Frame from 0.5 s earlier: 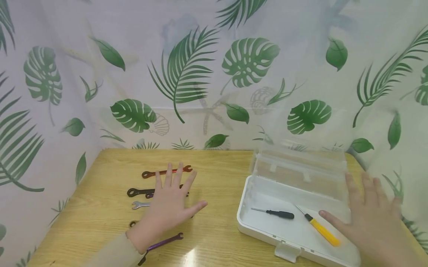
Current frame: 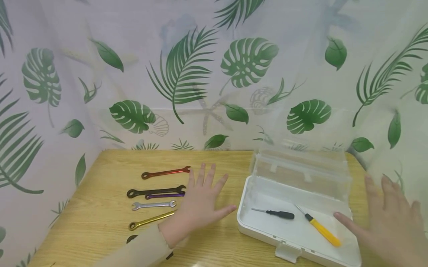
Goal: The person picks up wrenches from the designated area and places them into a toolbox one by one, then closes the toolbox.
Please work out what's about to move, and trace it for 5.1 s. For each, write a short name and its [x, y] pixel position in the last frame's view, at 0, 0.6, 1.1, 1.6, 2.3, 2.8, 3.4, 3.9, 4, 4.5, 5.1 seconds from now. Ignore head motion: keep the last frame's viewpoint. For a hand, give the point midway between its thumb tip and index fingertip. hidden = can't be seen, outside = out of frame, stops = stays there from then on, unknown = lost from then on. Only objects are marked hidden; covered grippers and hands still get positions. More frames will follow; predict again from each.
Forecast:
white toolbox with clear lid: [295, 204] [295, 204] [295, 204] [296, 205] [293, 205] [282, 203] [268, 200] [258, 199] [256, 199] stops
left hand: [237, 185] [254, 189] [255, 191] unknown
right hand: [347, 187] [339, 201] [336, 207] [335, 215] [330, 220] [319, 208] [305, 204] [297, 201] [296, 201] stops

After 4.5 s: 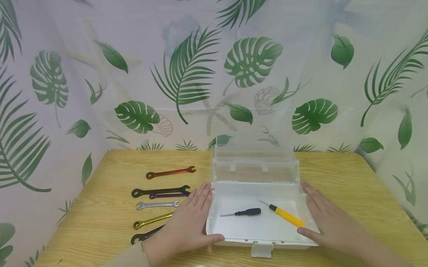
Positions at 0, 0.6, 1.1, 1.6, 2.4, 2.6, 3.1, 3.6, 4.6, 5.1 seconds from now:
left hand: [226, 206] [217, 191] [205, 177] [195, 170] [182, 160] [180, 160] [178, 165] [178, 169] stops

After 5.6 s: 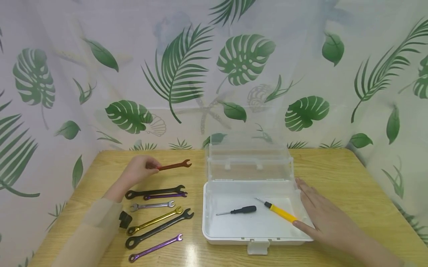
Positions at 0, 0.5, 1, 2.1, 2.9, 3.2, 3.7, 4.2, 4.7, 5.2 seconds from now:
red wrench: [167, 167] [182, 160] [209, 165] [252, 185] [251, 189] [249, 191] stops
left hand: [171, 166] [182, 161] [206, 164] [245, 180] [245, 184] [243, 183] [233, 177] [215, 171] [195, 169] [180, 170]

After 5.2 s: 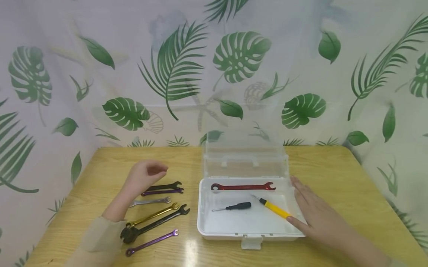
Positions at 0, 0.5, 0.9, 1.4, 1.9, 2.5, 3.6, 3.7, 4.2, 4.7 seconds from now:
black wrench: [155, 188] [155, 188] [155, 188] [165, 186] [165, 185] [165, 186] [166, 174] [167, 173] [176, 161] [195, 157]
left hand: [177, 167] [174, 173] [175, 179] [175, 181] [175, 183] [175, 183] [176, 173] [177, 172] [185, 162] [203, 159]

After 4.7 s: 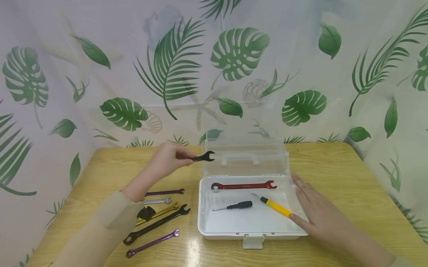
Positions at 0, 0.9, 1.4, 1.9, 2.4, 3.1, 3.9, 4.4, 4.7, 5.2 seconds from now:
black wrench: [193, 159] [232, 167] [246, 171] [257, 175] [250, 180] [243, 179] stops
left hand: [202, 159] [240, 164] [253, 167] [262, 172] [257, 174] [254, 171] [232, 168] [214, 167] [203, 168] [185, 171]

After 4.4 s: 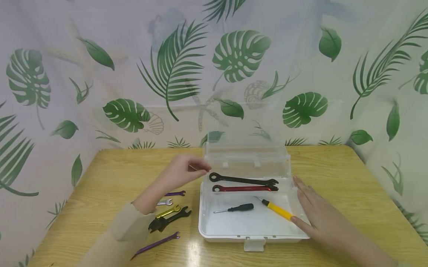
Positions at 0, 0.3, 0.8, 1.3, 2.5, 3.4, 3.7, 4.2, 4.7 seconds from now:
small purple wrench: [169, 194] [169, 194] [169, 194] [169, 194] [166, 193] [167, 193] [166, 192] [170, 191] [172, 181]
left hand: [215, 168] [204, 169] [186, 172] [177, 177] [179, 188] [179, 190] [179, 189] [180, 186] [182, 178]

